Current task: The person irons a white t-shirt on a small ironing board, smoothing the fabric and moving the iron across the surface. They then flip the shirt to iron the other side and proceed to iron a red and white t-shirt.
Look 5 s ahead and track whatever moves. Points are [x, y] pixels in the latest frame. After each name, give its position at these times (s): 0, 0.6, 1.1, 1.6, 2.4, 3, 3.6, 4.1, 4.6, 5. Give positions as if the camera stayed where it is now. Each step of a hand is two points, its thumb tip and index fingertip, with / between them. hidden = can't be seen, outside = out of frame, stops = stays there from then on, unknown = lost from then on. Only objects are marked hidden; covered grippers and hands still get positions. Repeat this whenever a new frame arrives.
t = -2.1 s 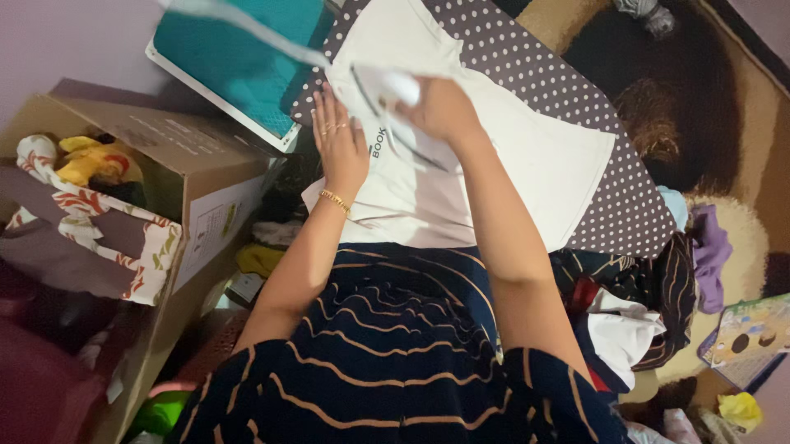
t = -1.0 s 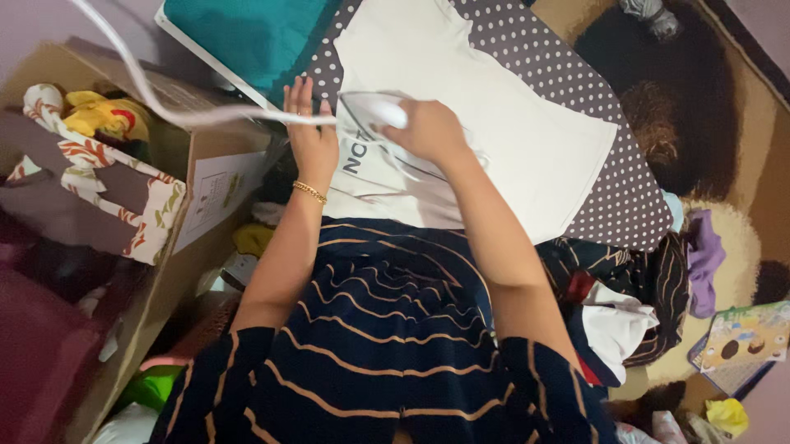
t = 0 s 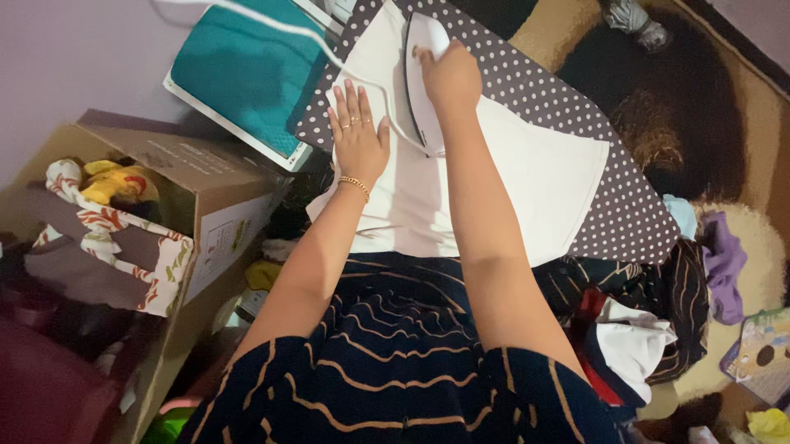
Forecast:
white electric iron: [427, 81] [446, 200] [425, 174] [521, 168] [591, 194] [600, 213] [593, 181] [583, 182] [634, 148] [647, 137]
white t-shirt with NOTE BOOK print: [447, 160] [447, 160] [447, 160] [447, 160] [447, 160] [450, 173] [446, 173] [453, 174] [473, 139] [472, 132]
left hand: [385, 120]/[358, 89] [388, 126]/[366, 94] [403, 142]/[400, 118] [436, 164]/[439, 135] [437, 169]/[438, 139] [369, 88]/[351, 53] [367, 83]/[354, 81] [367, 88]/[357, 78] unknown
right hand: [418, 48]/[445, 57] [434, 191]/[454, 182] [410, 156]/[428, 159] [529, 145]/[545, 153] [616, 169]/[623, 187] [628, 205]/[614, 208] [634, 184]/[609, 181] [602, 187]/[589, 186] [657, 151]/[642, 148] [698, 128]/[680, 127]

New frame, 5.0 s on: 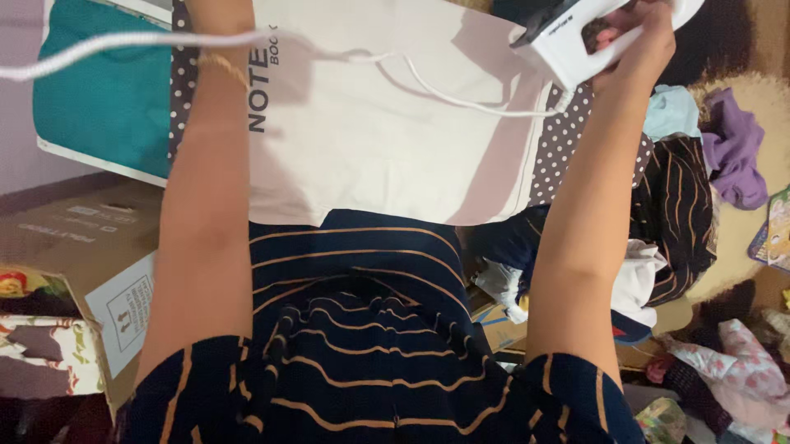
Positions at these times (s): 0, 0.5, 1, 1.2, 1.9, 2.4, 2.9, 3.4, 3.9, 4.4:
white electric iron: [592, 31] [424, 111] [331, 63] [334, 99] [273, 67] [367, 156] [396, 76] [514, 88] [393, 102] [539, 102]
right hand: [652, 1]/[631, 5] [424, 95]/[454, 80] [302, 26]/[334, 16] [309, 73]/[337, 49] [237, 45]/[268, 25] [344, 145]/[375, 133] [382, 37]/[415, 42] [522, 47]/[539, 65] [373, 76]/[408, 67] [546, 63]/[568, 76]

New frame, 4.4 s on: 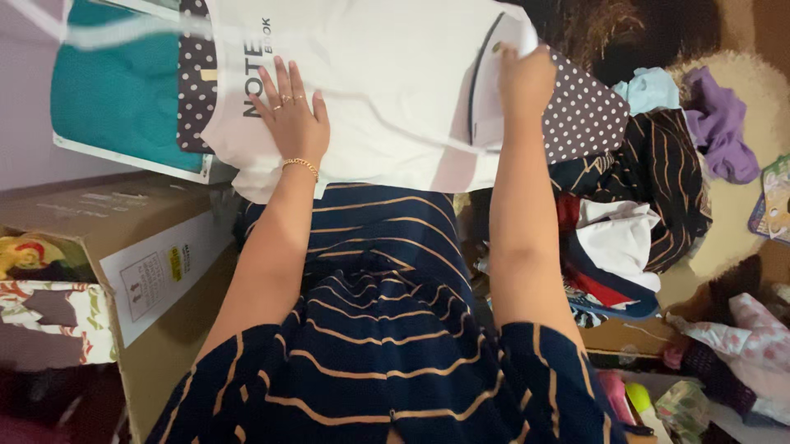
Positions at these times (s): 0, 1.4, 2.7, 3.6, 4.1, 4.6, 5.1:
white electric iron: [504, 81] [468, 136] [439, 139] [319, 86] [311, 113] [294, 97] [243, 100]
white t-shirt with NOTE BOOK print: [364, 76] [364, 76] [360, 75] [357, 59] [366, 70] [360, 62] [360, 62]
left hand: [316, 97]/[290, 70] [276, 81]/[247, 48] [323, 52]/[298, 11] [238, 137]/[224, 149] [236, 145]/[226, 146] [232, 152]/[215, 151] [228, 159]/[204, 153]
right hand: [504, 45]/[526, 55] [461, 118]/[481, 117] [433, 132]/[446, 134] [286, 68]/[316, 58] [285, 105]/[311, 88] [268, 99]/[283, 75] [213, 97]/[243, 76]

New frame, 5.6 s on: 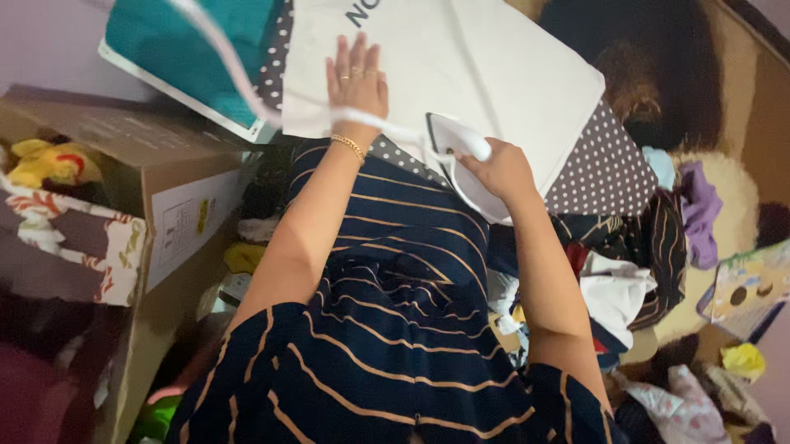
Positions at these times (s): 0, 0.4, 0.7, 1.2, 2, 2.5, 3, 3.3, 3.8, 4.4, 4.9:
white electric iron: [469, 164] [432, 117] [461, 114] [546, 195] [552, 123] [461, 122] [545, 176] [567, 145] [550, 204] [481, 162] [515, 160]
left hand: [378, 74]/[371, 43] [375, 73]/[365, 37] [382, 78]/[365, 37] [534, 100]/[554, 77] [477, 101]/[475, 57] [424, 92]/[422, 57] [484, 124]/[487, 85] [487, 125]/[492, 88] [482, 124]/[487, 87] [405, 91]/[397, 53] [307, 86]/[299, 52]
right hand: [455, 155]/[473, 149] [414, 92]/[443, 90] [449, 85]/[478, 91] [557, 180]/[554, 192] [563, 93]/[564, 112] [451, 98]/[465, 108] [553, 149]/[567, 165] [588, 112]/[596, 131] [563, 180]/[570, 194] [470, 148]/[488, 140] [511, 138]/[535, 141]

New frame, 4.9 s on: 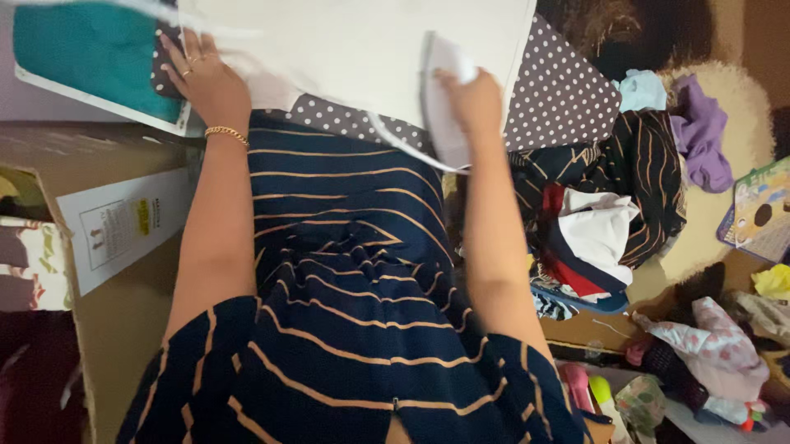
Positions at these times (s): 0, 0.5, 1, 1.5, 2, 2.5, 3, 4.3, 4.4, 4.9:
white electric iron: [449, 99] [373, 86] [241, 22] [325, 61] [264, 52] [272, 100] [271, 99] [247, 49] [272, 64] [288, 49]
left hand: [223, 63]/[206, 29] [232, 95]/[216, 93] [229, 101]/[230, 109] [294, 102]/[292, 95] [244, 101]/[239, 109] [231, 108]/[235, 117] [207, 112]/[211, 112] [247, 100]/[214, 73] [254, 91]/[219, 62] [251, 65]/[214, 36]
right hand: [437, 74]/[468, 75] [347, 71]/[376, 62] [203, 10]/outside [299, 52]/[322, 38] [238, 56]/[248, 26] [255, 109]/[273, 82] [248, 108]/[265, 81] [211, 33]/[248, 22] [235, 45]/[275, 38] [257, 37]/[290, 27]

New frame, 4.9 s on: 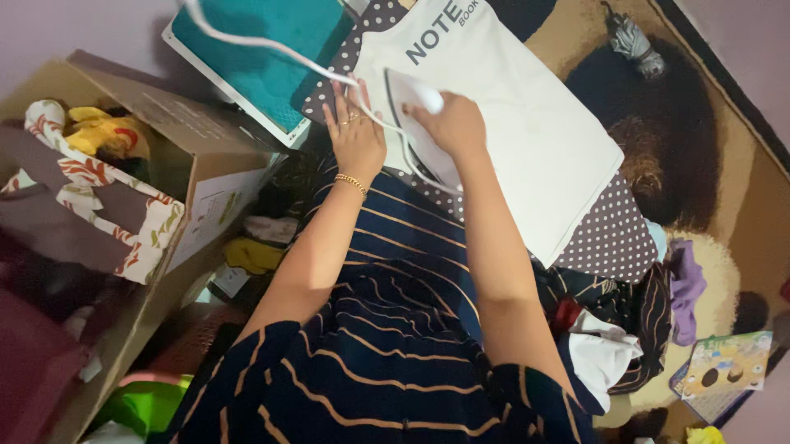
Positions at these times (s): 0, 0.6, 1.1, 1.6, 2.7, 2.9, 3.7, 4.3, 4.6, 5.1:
white electric iron: [423, 126] [481, 166] [452, 110] [555, 189] [514, 209] [544, 226] [477, 140] [452, 155] [495, 186] [576, 205]
white t-shirt with NOTE BOOK print: [496, 121] [496, 121] [496, 121] [496, 121] [474, 120] stops
left hand: [377, 117]/[359, 82] [403, 114]/[387, 76] [413, 106]/[405, 69] [393, 111]/[381, 77] [438, 111]/[443, 88] [416, 53]/[423, 27] [367, 11]/[364, 2] [441, 99]/[444, 89] [466, 151]/[468, 119] [469, 160]/[472, 121]
right hand: [407, 109]/[432, 108] [467, 142]/[485, 154] [443, 80]/[466, 90] [563, 160]/[565, 177] [511, 189]/[526, 200] [546, 205]/[545, 220] [475, 115]/[498, 123] [449, 128]/[469, 124] [496, 163]/[515, 172] [596, 183]/[594, 202]

